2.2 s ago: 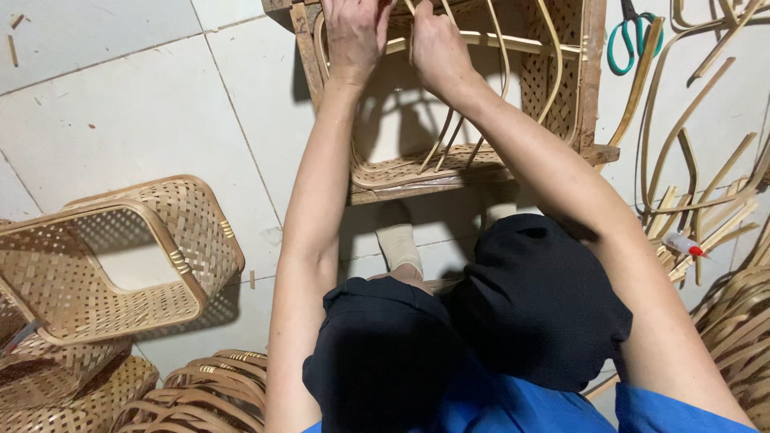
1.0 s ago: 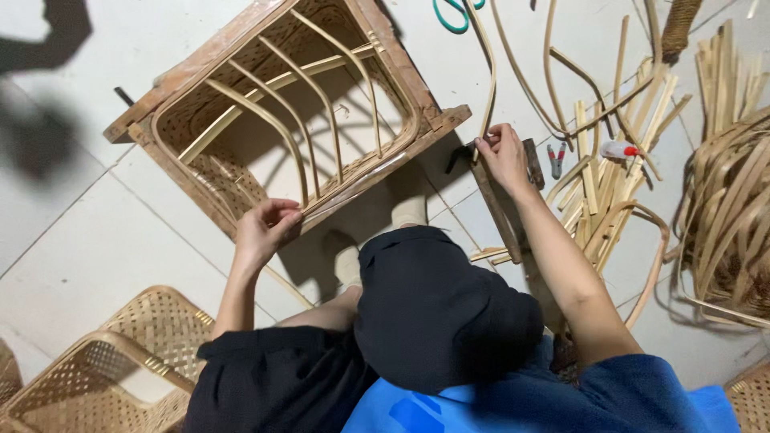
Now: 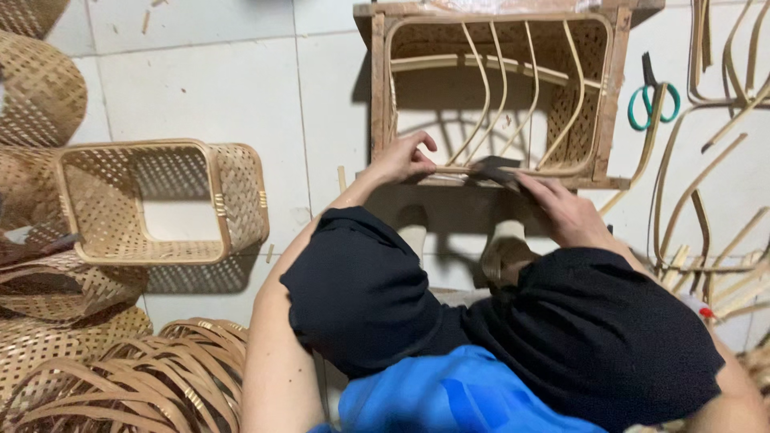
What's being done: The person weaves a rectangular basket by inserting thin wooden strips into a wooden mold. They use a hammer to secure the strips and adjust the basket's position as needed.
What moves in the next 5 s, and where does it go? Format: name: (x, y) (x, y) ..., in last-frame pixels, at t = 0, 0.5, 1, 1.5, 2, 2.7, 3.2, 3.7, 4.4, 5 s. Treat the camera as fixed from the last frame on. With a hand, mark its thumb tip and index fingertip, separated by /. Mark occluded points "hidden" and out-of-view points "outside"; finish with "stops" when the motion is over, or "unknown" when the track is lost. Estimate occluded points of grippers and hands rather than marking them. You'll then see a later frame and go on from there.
claw hammer: (523, 184) (503, 182) (515, 185) (519, 189) (540, 209) (609, 212) (633, 119) (636, 132) (429, 21) (576, 25)
left hand: (430, 166)/(429, 152) (431, 169)/(427, 154) (438, 190)/(446, 164) (409, 185)/(442, 163) (410, 181)/(450, 166) (412, 177)/(454, 165) (408, 178)/(452, 161) (427, 172)/(434, 144) (391, 110)/(355, 86) (393, 111)/(357, 84)
right hand: (533, 210)/(524, 176) (515, 202)/(496, 172) (540, 204)/(511, 178) (525, 215)/(512, 181) (559, 218)/(545, 194) (605, 222)/(618, 201) (628, 148)/(648, 116) (630, 150)/(650, 122) (452, 41)/(429, 7) (577, 44)/(586, 2)

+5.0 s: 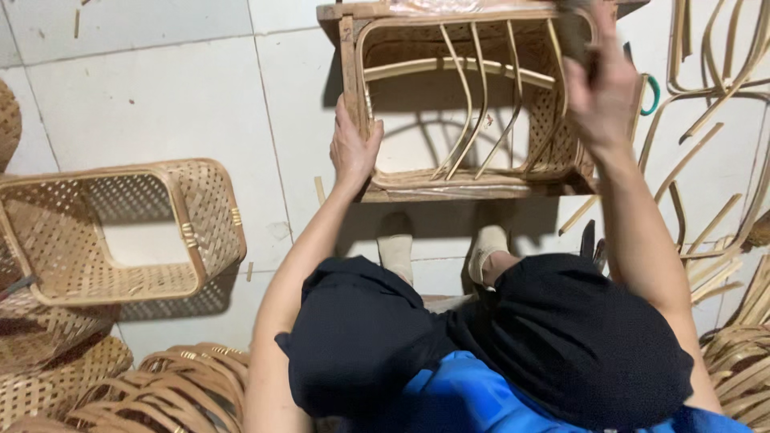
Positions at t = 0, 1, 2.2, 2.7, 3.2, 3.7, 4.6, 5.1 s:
wooden mold with woven basket: (472, 102) (484, 112) (490, 104) (490, 124) (457, 124) (462, 131) (444, 82) (416, 77)
claw hammer: (580, 48) (603, 172) (621, 176) stops
long curved bamboo strip: (580, 214) (580, 214) (580, 214) (580, 214) (580, 214) (580, 214) (580, 214) outside
left hand: (380, 125)/(339, 95) (384, 130)/(342, 100) (386, 131)/(361, 121) (356, 135)/(354, 113) (342, 152)/(334, 129) (295, 127)/(284, 124) (498, 197)/(522, 160) (441, 174)/(465, 171)
right hand: (578, 63)/(590, 20) (584, 188)/(608, 176) (375, 133)/(351, 114) (631, 90)/(636, 74) (584, 122)/(595, 102) (606, 122)/(628, 83) (612, 196)/(615, 203) (676, 204)/(668, 203)

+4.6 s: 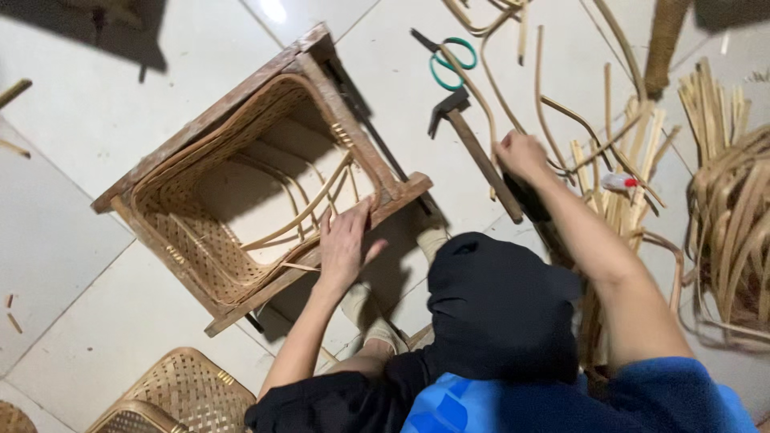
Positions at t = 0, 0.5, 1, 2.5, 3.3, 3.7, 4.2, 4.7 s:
wooden mold with woven basket: (265, 186) (243, 191) (292, 190) (237, 195) (318, 183) (319, 195) stops
long curved bamboo strip: (486, 108) (550, 45) (375, 63) hidden hidden hidden hidden hidden
long flat bamboo strip: (540, 96) (540, 96) (540, 96) (537, 79) (373, 104) (216, 223) (218, 165) (252, 153)
left hand: (371, 236)/(360, 199) (325, 246)/(341, 229) (387, 228)/(379, 196) (387, 238)/(352, 192) (356, 203)/(332, 157) (240, 244)/(244, 216) (335, 178)/(337, 169) (342, 168)/(353, 165)
right hand: (496, 140)/(506, 142) (549, 108)/(545, 111) (437, 146)/(437, 135) (549, 146)/(559, 138) (426, 150)/(426, 143) (306, 255)/(300, 247) (224, 172)/(225, 160) (249, 154)/(245, 143)

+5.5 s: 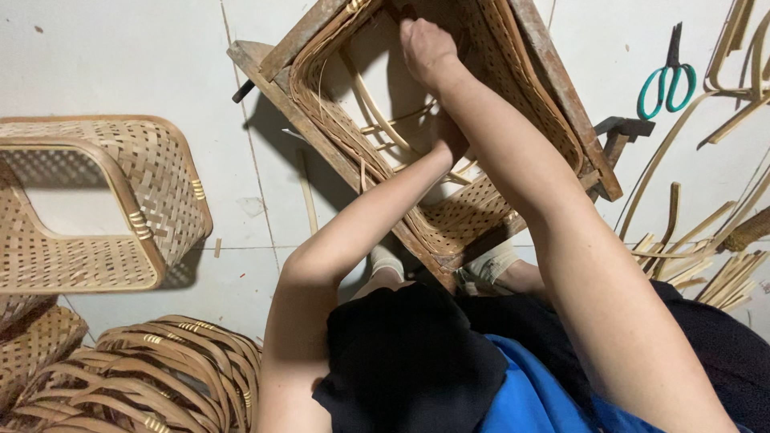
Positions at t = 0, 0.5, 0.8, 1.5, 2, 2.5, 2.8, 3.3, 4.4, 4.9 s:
wooden mold with woven basket: (427, 114) (427, 114) (427, 114) (427, 114) (427, 114) (432, 121) (435, 108) (431, 77) (456, 97) (439, 77)
claw hammer: (615, 147) (615, 147) (615, 147) (615, 147) (615, 147) (618, 192) (686, 176) (597, 101) (384, 26) (568, 95)
long flat bamboo strip: (397, 14) (422, 90) (421, 89) (430, 92) (488, 106) (417, 110) stops
left hand: (468, 99)/(474, 95) (467, 96)/(473, 94) (467, 93)/(474, 92) (466, 86)/(472, 88) (474, 154)/(475, 153) (359, 47)/(332, 12) (338, 43)/(303, 22) (293, 69)/(282, 66) (312, 82)/(290, 72) (306, 76)/(289, 68)
right hand: (418, 36)/(423, 41) (412, 41)/(420, 42) (412, 47)/(423, 43) (399, 40)/(412, 53) (466, 69)/(462, 48) (618, 184)/(641, 181) (678, 176)/(687, 185) (605, 29)/(577, 52) outside outside

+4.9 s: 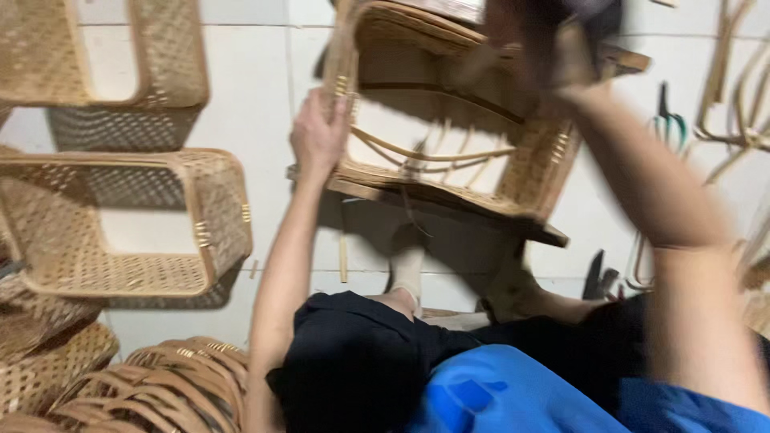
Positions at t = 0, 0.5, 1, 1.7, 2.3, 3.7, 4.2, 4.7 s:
wooden mold with woven basket: (451, 114) (446, 144) (454, 136) (505, 122) (539, 111) (529, 126) (556, 120) (556, 120)
claw hammer: (541, 30) (683, 188) (684, 157) stops
bunch of short bent bamboo strips: (451, 150) (451, 150) (451, 150) (451, 150) (451, 150) (498, 161) (503, 160) (499, 150)
left hand: (346, 104)/(331, 100) (330, 125)/(329, 106) (325, 131)/(326, 116) (368, 143)/(361, 116) (330, 146)/(335, 136) (445, 86)/(451, 67) (446, 83)/(446, 74) (443, 82)/(441, 72)
right hand: (523, 6)/(507, 28) (628, 183)/(645, 179) (568, 174)/(561, 163) (603, 155)/(605, 142) (657, 153)/(653, 131) (547, 107)/(547, 104) (536, 104)/(536, 115) (517, 101)/(522, 97)

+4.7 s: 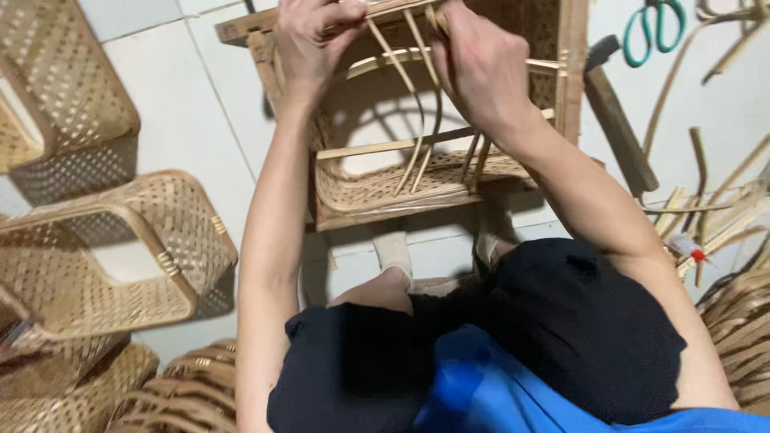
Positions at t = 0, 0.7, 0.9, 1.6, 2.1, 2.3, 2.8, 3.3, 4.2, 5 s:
wooden mold with woven basket: (427, 102) (427, 102) (427, 102) (427, 102) (427, 102) (427, 102) (427, 102) (427, 102) (427, 102) (496, 98)
bunch of short bent bamboo strips: (445, 108) (429, 111) (465, 145) (577, 217) stops
left hand: (369, 35)/(361, 23) (370, 36)/(353, 19) (372, 37)/(353, 17) (416, 222)/(418, 195) (416, 219)/(420, 195) (417, 224)/(420, 195) (415, 226)/(418, 200) (397, 209)/(398, 203) (434, 212)/(460, 191) (440, 160)/(447, 76)
right hand: (452, 43)/(457, 35) (394, 60)/(398, 31) (464, 63)/(461, 29) (566, 144)/(564, 138) (451, 214)/(446, 208) (450, 216)/(446, 209) (448, 224)/(443, 214) (452, 203)/(448, 189) (658, 87)/(637, 90) (473, 100)/(454, 94)

